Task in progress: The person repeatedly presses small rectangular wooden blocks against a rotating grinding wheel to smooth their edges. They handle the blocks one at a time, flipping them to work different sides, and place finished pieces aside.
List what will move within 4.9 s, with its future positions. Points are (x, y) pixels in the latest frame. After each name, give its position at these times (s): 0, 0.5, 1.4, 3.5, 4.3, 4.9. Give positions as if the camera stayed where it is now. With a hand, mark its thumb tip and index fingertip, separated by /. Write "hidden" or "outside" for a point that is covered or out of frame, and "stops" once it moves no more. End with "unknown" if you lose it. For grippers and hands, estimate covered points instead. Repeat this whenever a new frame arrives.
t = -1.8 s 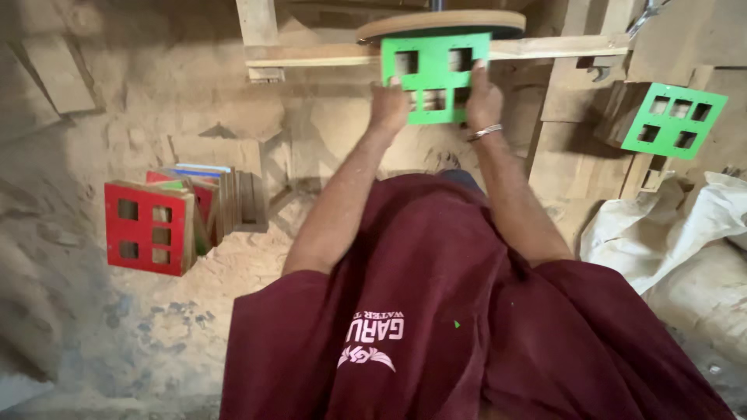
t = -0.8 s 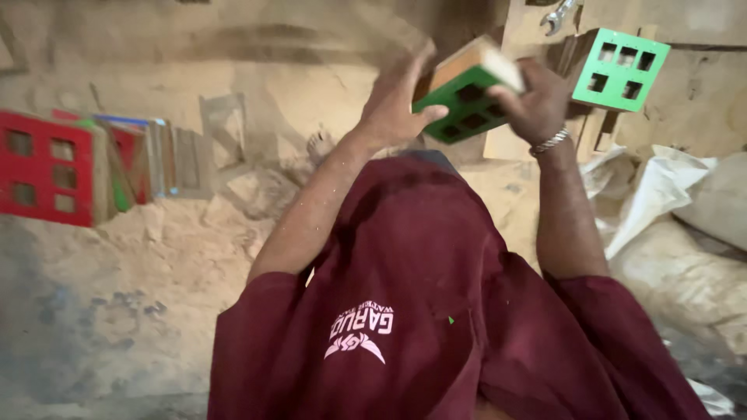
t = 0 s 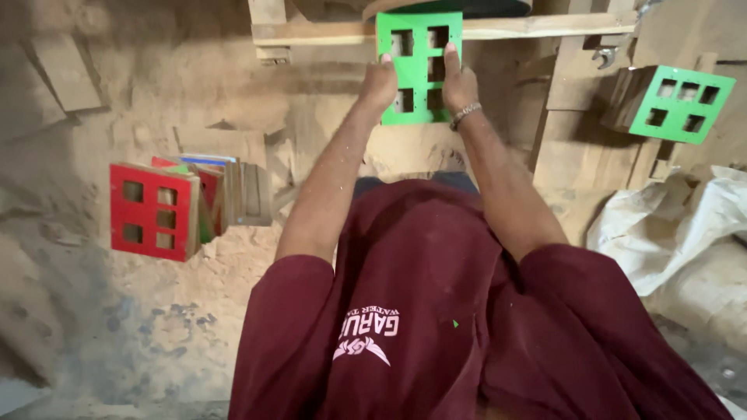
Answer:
green wooden block with five holes: (420, 68) (447, 76) (532, 207) hidden (713, 127) (713, 127)
red wooden block with five holes: (151, 212) (151, 212) (151, 212) (210, 193) (302, 220) (508, 153)
left hand: (389, 56)/(389, 69) (412, 62)/(402, 71) (465, 204)/(504, 163) (221, 204)/(202, 188) (303, 192)/(305, 197) (448, 149)/(448, 144)
right hand: (451, 46)/(454, 72) (477, 46)/(471, 86) (574, 232)/(578, 199) (532, 199)/(537, 202) (424, 207)/(420, 173) (525, 140)/(525, 133)

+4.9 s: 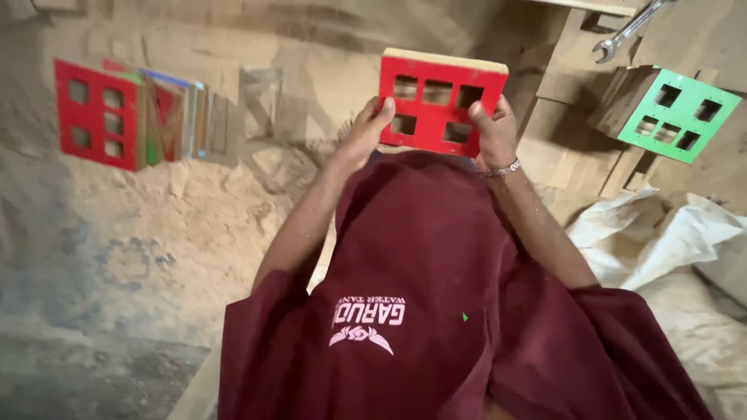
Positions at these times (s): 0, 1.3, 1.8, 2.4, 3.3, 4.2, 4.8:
red wooden block with five holes: (439, 105) (453, 1) outside (395, 7) (517, 28) (430, 8) (463, 7)
left hand: (387, 100)/(392, 97) outside/(410, 25) outside/(449, 13) (354, 22)/(364, 22) (472, 26)/(470, 48) (399, 0)/(405, 28) (427, 6)/(426, 27)
right hand: (472, 103)/(475, 96) outside/(488, 28) outside/(533, 1) (466, 15)/(460, 30) (582, 13)/(556, 50) outside/(460, 21) outside/(487, 38)

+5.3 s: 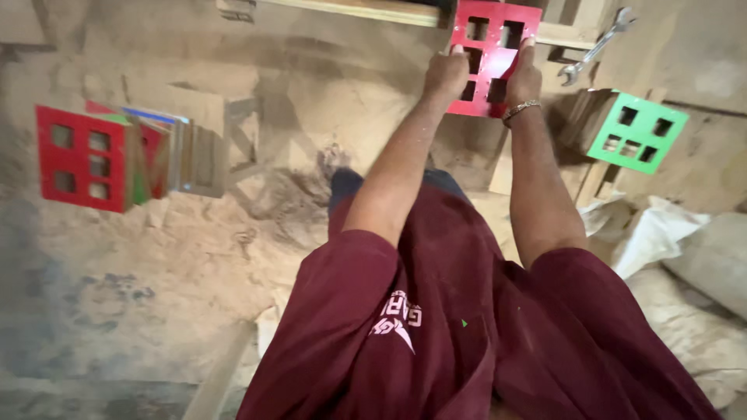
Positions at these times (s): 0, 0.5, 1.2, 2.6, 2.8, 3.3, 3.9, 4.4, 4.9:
red wooden block with five holes: (491, 58) (474, 123) (416, 33) (541, 105) (494, 84) (410, 31) (499, 48) (450, 99) (393, 40)
left hand: (456, 40)/(451, 56) (438, 146)/(436, 88) (370, 31)/(378, 49) (482, 104)/(478, 69) (430, 111)/(431, 79) (364, 29)/(358, 37) (457, 50)/(445, 51) (407, 93)/(414, 78) (363, 31)/(365, 48)
right hand: (527, 37)/(505, 57) (502, 124)/(506, 101) (463, 24)/(446, 60) (603, 81)/(585, 63) (545, 101)/(532, 83) (456, 24)/(435, 56) (542, 42)/(523, 74) (485, 82)/(493, 63) (428, 29)/(421, 54)

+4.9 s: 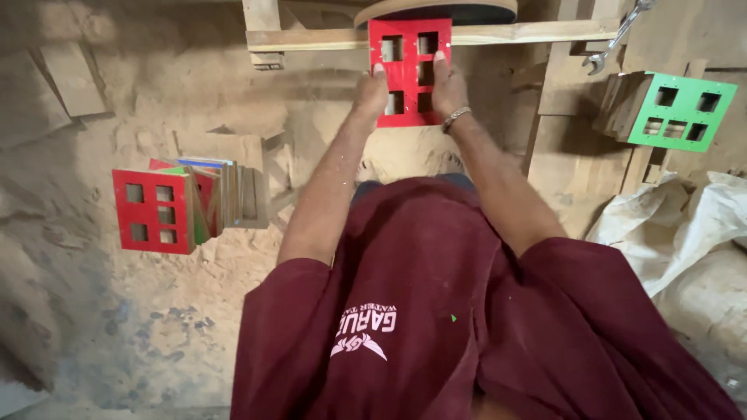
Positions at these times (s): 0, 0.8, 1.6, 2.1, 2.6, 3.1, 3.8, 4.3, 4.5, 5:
red wooden block with five holes: (410, 72) (526, 80) (422, 85) (521, 84) (553, 172) (650, 112) (709, 53) stops
red wooden block with five holes: (152, 211) (152, 211) (152, 211) (152, 211) (152, 211) (152, 211) (117, 172) (163, 124) (280, 61) (446, 23)
left hand: (381, 66)/(385, 80) (495, 72)/(479, 78) (392, 76)/(393, 84) (495, 81)/(484, 87) (517, 136)/(506, 118) (382, 174)/(373, 184) (184, 166)/(153, 161) (218, 120)/(224, 129) (322, 72)/(332, 82) (400, 46)/(405, 51)
right hand: (443, 56)/(440, 78) (564, 64)/(544, 100) (457, 64)/(453, 90) (556, 77)/(549, 91) (569, 187)/(574, 169) (655, 131)/(640, 143) (485, 143)/(489, 144) (435, 124)/(443, 108) (385, 123)/(391, 70) (475, 56)/(473, 48)

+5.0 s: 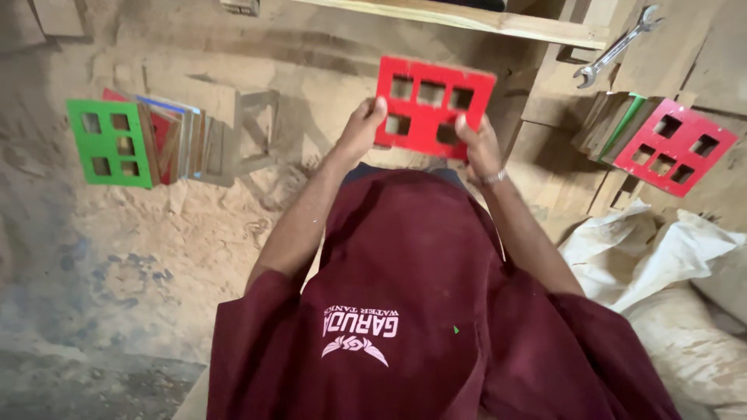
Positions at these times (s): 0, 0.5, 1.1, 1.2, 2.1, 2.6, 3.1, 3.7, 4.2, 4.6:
red wooden block with five holes: (432, 107) (423, 45) (455, 49) (467, 50) (400, 31) (440, 47) (509, 53) (435, 93) (434, 37) (444, 39)
left hand: (384, 99)/(388, 100) (376, 36)/(373, 50) (413, 46)/(403, 53) (427, 46)/(419, 54) (365, 31)/(366, 53) (399, 40)/(388, 52) (473, 43)/(455, 60) (412, 83)/(414, 79) (398, 29)/(397, 47) (412, 33)/(411, 50)
right hand: (460, 122)/(459, 110) (465, 28)/(452, 53) (508, 38)/(489, 68) (523, 40)/(503, 67) (455, 24)/(441, 57) (492, 36)/(474, 68) (567, 39)/(548, 66) (469, 72)/(470, 95) (464, 32)/(452, 59) (477, 39)/(464, 67)

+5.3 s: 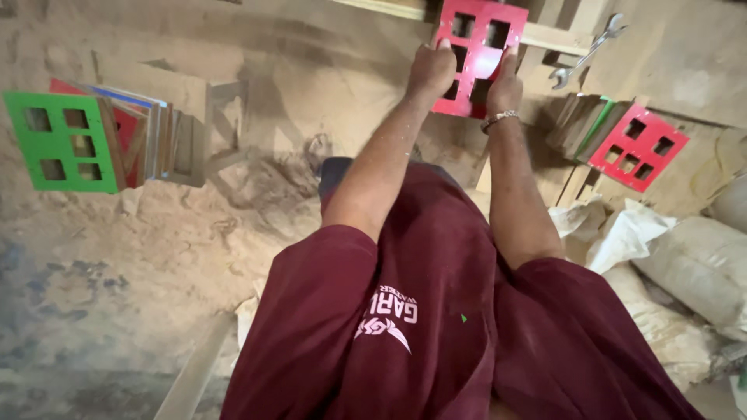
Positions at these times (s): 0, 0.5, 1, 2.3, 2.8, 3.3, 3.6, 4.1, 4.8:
red wooden block with five holes: (477, 58) (484, 112) (410, 61) (444, 140) (396, 77) (376, 61) (385, 61) (447, 64) (404, 61)
left hand: (445, 44)/(435, 56) (437, 134)/(433, 92) (378, 44)/(375, 55) (418, 143)/(411, 98) (356, 87)/(363, 86) (332, 57)/(334, 67) (340, 59)/(347, 75) (408, 58)/(410, 86) (360, 68)/(365, 73)
right hand: (513, 55)/(492, 79) (517, 143)/(514, 114) (445, 56)/(427, 76) (463, 135)/(486, 136) (441, 88)/(419, 96) (425, 64)/(409, 78) (439, 61)/(417, 90) (498, 62)/(473, 88) (453, 57)/(438, 77)

